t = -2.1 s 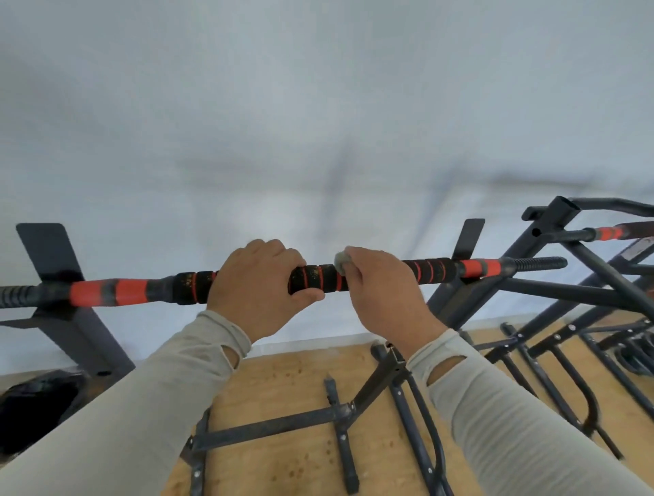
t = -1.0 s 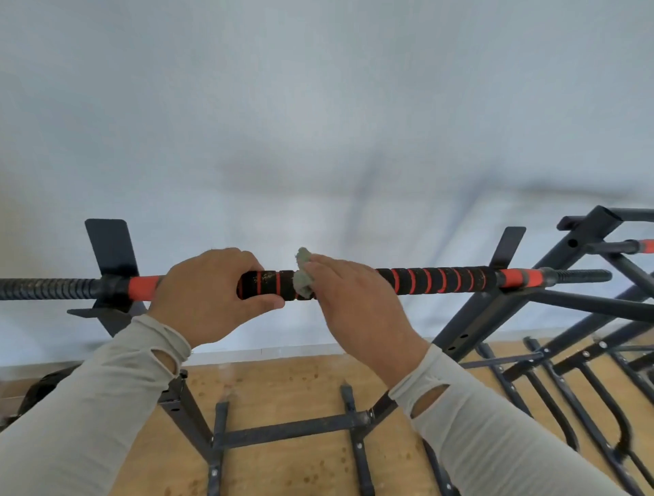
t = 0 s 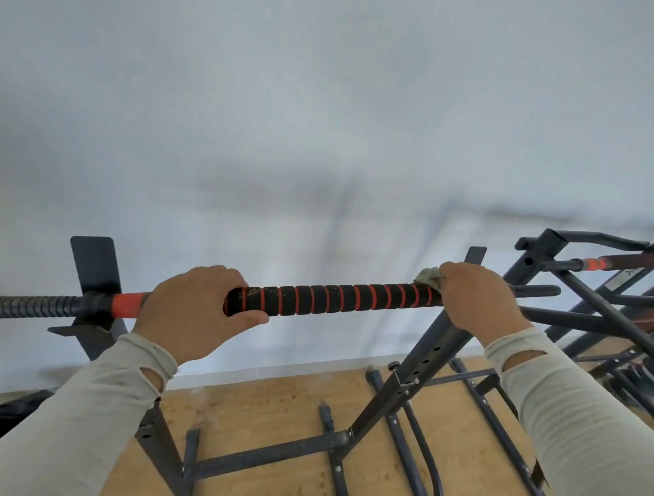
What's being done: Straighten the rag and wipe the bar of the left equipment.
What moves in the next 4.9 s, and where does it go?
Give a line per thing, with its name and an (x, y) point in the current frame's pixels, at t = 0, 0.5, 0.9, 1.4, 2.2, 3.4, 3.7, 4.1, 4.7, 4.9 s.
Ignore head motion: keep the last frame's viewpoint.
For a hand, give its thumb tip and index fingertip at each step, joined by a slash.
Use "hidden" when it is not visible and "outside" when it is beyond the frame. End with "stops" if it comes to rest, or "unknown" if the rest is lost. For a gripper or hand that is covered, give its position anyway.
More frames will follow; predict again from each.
small gray-green rag: (428, 277) (264, 293) (278, 280) (192, 290) (218, 289) (295, 286) (298, 281) (252, 288) (222, 285) (300, 283)
left hand: (268, 308)/(242, 302) (272, 310)/(242, 303) (221, 314)/(197, 307) (207, 311)/(183, 306) (215, 316)/(194, 303) (215, 316)/(198, 299) (227, 310)/(214, 292) (226, 310)/(211, 291) (224, 311)/(210, 300) (224, 311)/(212, 293)
right hand: (451, 293)/(446, 284) (284, 308)/(270, 297) (294, 279)/(290, 298) (216, 307)/(204, 308) (238, 321)/(221, 306) (303, 282)/(300, 303) (310, 277)/(306, 296) (284, 323)/(262, 308) (236, 308)/(220, 300) (323, 299)/(303, 297)

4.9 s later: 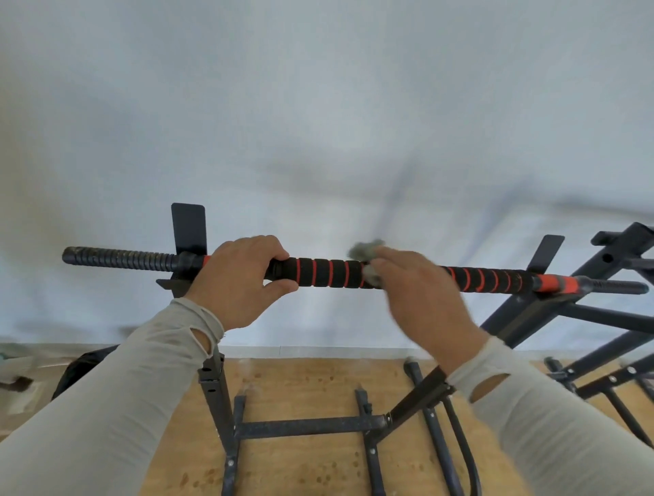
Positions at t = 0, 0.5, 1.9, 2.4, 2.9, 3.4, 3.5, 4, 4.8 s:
small gray-green rag: (367, 259) (376, 259) (510, 259) (454, 258) (377, 254) (505, 264) (527, 266) (433, 256) (506, 258)
black and red barbell bar: (380, 275) (384, 275) (391, 271) stops
left hand: (296, 279)/(285, 263) (334, 289)/(323, 266) (344, 279)/(322, 264) (343, 280)/(318, 262) (344, 285)/(321, 249) (329, 271)/(315, 264) (331, 274)/(316, 267) (339, 282)/(319, 254) (338, 272)/(312, 265)
right hand: (388, 276)/(369, 273) (388, 269)/(381, 278) (528, 270)/(517, 275) (476, 280)/(449, 263) (385, 274)/(376, 273) (520, 293)/(500, 263) (549, 289)/(525, 257) (431, 270)/(423, 273) (498, 268)/(492, 260)

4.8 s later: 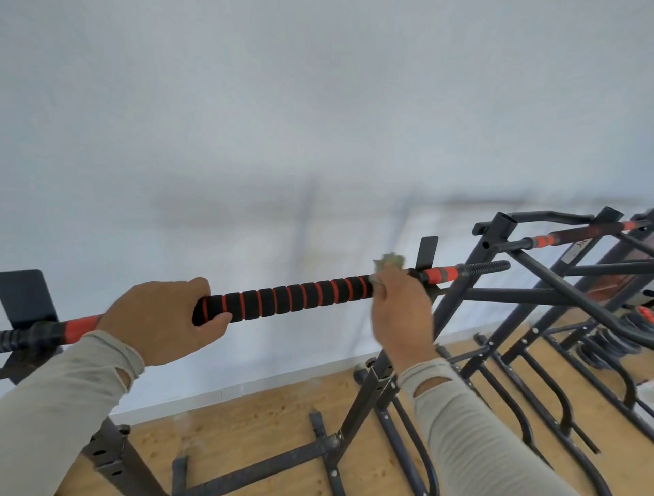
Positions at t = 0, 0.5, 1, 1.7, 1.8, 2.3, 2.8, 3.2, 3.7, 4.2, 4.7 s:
small gray-green rag: (387, 266) (343, 271) (352, 277) (294, 279) (230, 286) (335, 272) (205, 290) (315, 272) (269, 277) (315, 273) (329, 270)
black and red barbell bar: (283, 300) (282, 300) (286, 299) (278, 301) (280, 301) (271, 302) (270, 301) (270, 300) (265, 301) (269, 300) (271, 301)
left hand: (225, 311)/(195, 310) (212, 325)/(182, 310) (220, 322)/(193, 320) (194, 332)/(181, 302) (191, 327)/(179, 301) (196, 326)/(177, 312) (193, 328)/(179, 301) (187, 304)/(172, 310) (190, 329)/(172, 303) (191, 319)/(167, 310) (196, 319)/(172, 313)
right hand: (382, 277)/(378, 269) (362, 293)/(336, 282) (346, 294)/(343, 284) (302, 294)/(295, 298) (246, 308)/(237, 313) (365, 289)/(327, 269) (227, 320)/(212, 317) (340, 295)/(325, 286) (281, 298)/(269, 287) (338, 294)/(311, 273) (334, 289)/(325, 275)

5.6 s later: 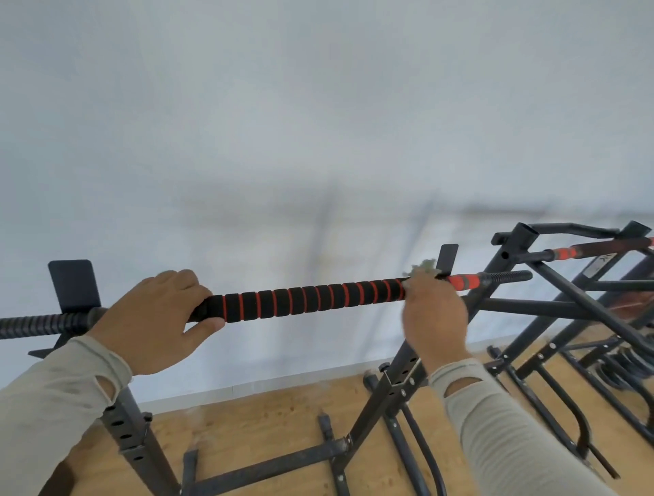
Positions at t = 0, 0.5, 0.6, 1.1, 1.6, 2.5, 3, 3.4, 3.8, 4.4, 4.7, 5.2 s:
small gray-green rag: (423, 270) (288, 285) (351, 278) (367, 275) (228, 293) (227, 296) (203, 289) (158, 297) (88, 270) (15, 320) outside (13, 319)
black and red barbell bar: (297, 301) (298, 300) (297, 300) (297, 300) (308, 301) (317, 301) (293, 303) (239, 300) (223, 298) (182, 309) stops
left hand: (220, 318)/(209, 311) (214, 305)/(202, 302) (211, 305)/(201, 306) (225, 325)/(204, 309) (200, 328)/(192, 312) (187, 334)/(193, 305) (34, 315)/(54, 298) outside outside outside outside outside
right hand: (423, 291)/(419, 279) (309, 308)/(298, 303) (370, 305)/(362, 296) (356, 306)/(353, 304) (239, 303)/(232, 294) (244, 313)/(235, 291) (200, 314)/(204, 298) (160, 298)/(165, 287) (108, 259)/(96, 254) (22, 310)/(33, 305) outside (28, 309)/(35, 314)

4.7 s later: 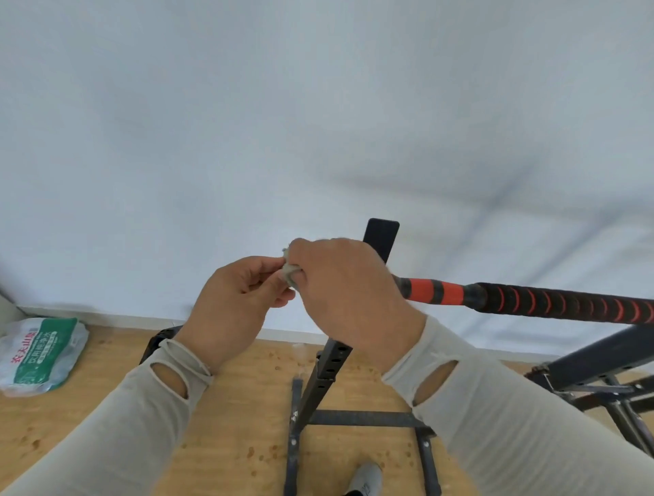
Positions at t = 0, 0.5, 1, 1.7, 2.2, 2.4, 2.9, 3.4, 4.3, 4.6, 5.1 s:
small gray-green rag: (291, 271) (356, 271) (357, 273) (357, 273) (300, 276) (316, 272) (380, 247) (348, 278) (338, 276) (309, 269) (311, 271)
black and red barbell bar: (555, 304) (555, 306) (559, 304) (558, 305) (552, 308) (548, 307) (546, 301) (536, 298) (533, 299) (535, 299) (529, 298)
left hand: (286, 271)/(296, 267) (286, 275)/(290, 266) (285, 277)/(289, 267) (286, 281)/(289, 269) (288, 288)/(293, 277) (288, 287)/(291, 275) (286, 284)/(289, 271) (286, 284)/(289, 272) (285, 268)/(289, 267) (285, 268)/(291, 267) (285, 273)/(290, 268)
right hand: (297, 267)/(300, 268) (367, 263)/(376, 270) (374, 264)/(375, 282) (371, 268)/(375, 285) (307, 261)/(307, 278) (336, 263)/(344, 284) (407, 241)/(399, 248) (350, 269)/(354, 281) (340, 272)/(346, 274) (310, 262)/(316, 262) (311, 271)/(316, 268)

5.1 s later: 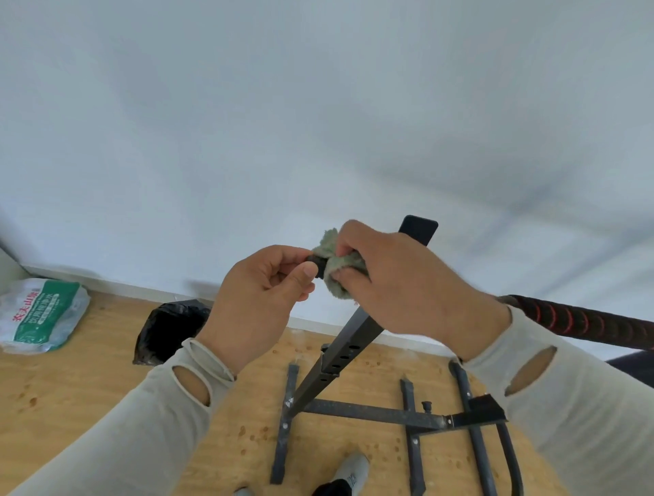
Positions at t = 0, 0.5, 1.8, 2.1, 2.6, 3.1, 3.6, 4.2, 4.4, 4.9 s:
small gray-green rag: (338, 265) (360, 209) (324, 257) (384, 266) (385, 276) (415, 281) (363, 271) (353, 263) (395, 272) (431, 244)
black and red barbell bar: (588, 322) (510, 314) (601, 332) (610, 330) (608, 331) (617, 328) (613, 327) (610, 322) (608, 319) (544, 311)
left hand: (309, 264)/(314, 259) (308, 268)/(312, 258) (290, 266)/(306, 258) (306, 266)/(312, 259) (306, 261)/(311, 258) (313, 257)/(315, 261) (312, 260)/(313, 264) (311, 251)/(313, 264) (313, 247)/(314, 259) (309, 257)/(317, 253)
right hand: (339, 265)/(344, 263) (368, 200)/(363, 205) (317, 236)/(328, 242) (385, 240)/(389, 253) (386, 282)/(387, 273) (413, 283)/(413, 286) (372, 275)/(376, 287) (362, 273)/(362, 287) (402, 272)/(400, 273) (452, 242)/(430, 246)

